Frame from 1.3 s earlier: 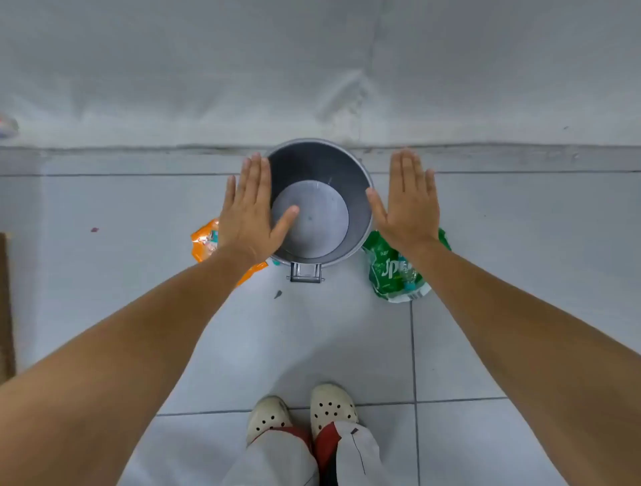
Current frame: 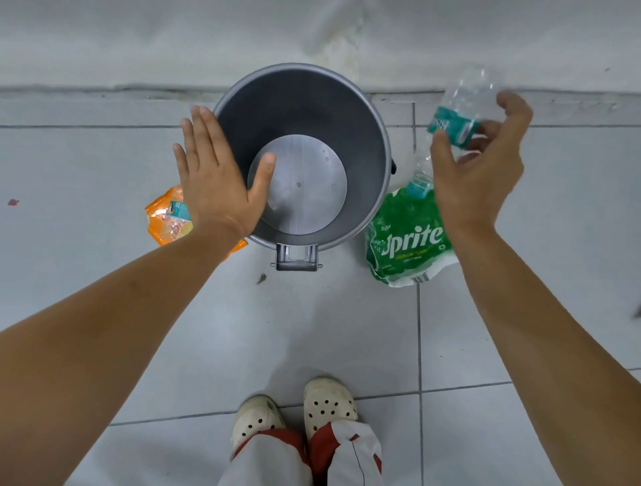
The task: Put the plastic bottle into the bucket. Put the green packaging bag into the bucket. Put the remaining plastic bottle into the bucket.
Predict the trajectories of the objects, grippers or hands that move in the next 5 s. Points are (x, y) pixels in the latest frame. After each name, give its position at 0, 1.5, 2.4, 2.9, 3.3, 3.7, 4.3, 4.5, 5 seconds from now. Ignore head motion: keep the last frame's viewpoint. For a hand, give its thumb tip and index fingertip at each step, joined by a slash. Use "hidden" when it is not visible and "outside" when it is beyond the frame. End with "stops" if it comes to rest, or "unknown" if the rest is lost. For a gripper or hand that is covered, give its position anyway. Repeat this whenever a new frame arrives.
clear plastic bottle with teal label: (453, 128) (289, 201) hidden hidden hidden hidden hidden hidden hidden
green Sprite packaging bag: (411, 238) (431, 210) (310, 111) (297, 161) stops
clear plastic bottle with teal label: hidden hidden hidden hidden hidden hidden (233, 222) (241, 235) (197, 202)
left hand: (269, 150)/(204, 111) (257, 148)/(207, 111) (251, 148)/(205, 114) (254, 148)/(205, 112) (256, 149)/(205, 112) (192, 139)/(171, 111) (242, 230)/(218, 193) (256, 233)/(245, 210) (211, 200)/(155, 175)
right hand: (443, 127)/(496, 98) (412, 256)/(412, 217) (342, 198)/(323, 154) (308, 187)/(313, 188) (329, 157)/(360, 106) (329, 155)/(360, 107) stops

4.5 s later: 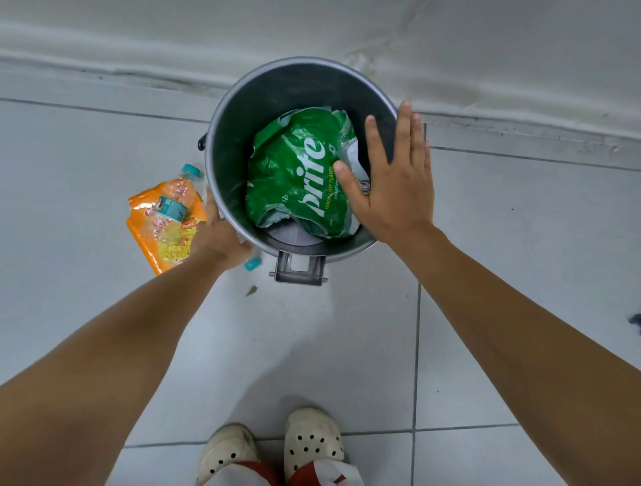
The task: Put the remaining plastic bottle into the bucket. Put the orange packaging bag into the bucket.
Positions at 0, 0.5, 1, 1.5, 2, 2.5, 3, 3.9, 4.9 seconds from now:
clear plastic bottle with teal label: (234, 240) (190, 199) (258, 186) (309, 188) (309, 188) (309, 188) (309, 188) (309, 188) hidden
clear plastic bottle with teal label: (172, 209) (172, 209) (172, 209) (172, 209) (185, 194) (167, 106) (269, 150) (269, 150) hidden
orange snack bag: (172, 230) (172, 230) (172, 230) (172, 230) (172, 230) (172, 230) (172, 230) (151, 221) (309, 179)
left hand: (251, 240)/(241, 214) (207, 197)/(147, 163) (265, 165)/(222, 109) (208, 206)/(187, 183) (197, 218)/(193, 190) (199, 133)/(114, 65) (189, 191)/(177, 185) (131, 241)/(136, 244) (315, 193)/(270, 121)
right hand: (341, 161)/(376, 114) (344, 158)/(377, 115) (346, 157)/(376, 116) (347, 156)/(377, 115) (347, 155)/(377, 113) (348, 154)/(377, 117) (349, 154)/(378, 114) (352, 152)/(379, 112) (365, 147)/(383, 107)

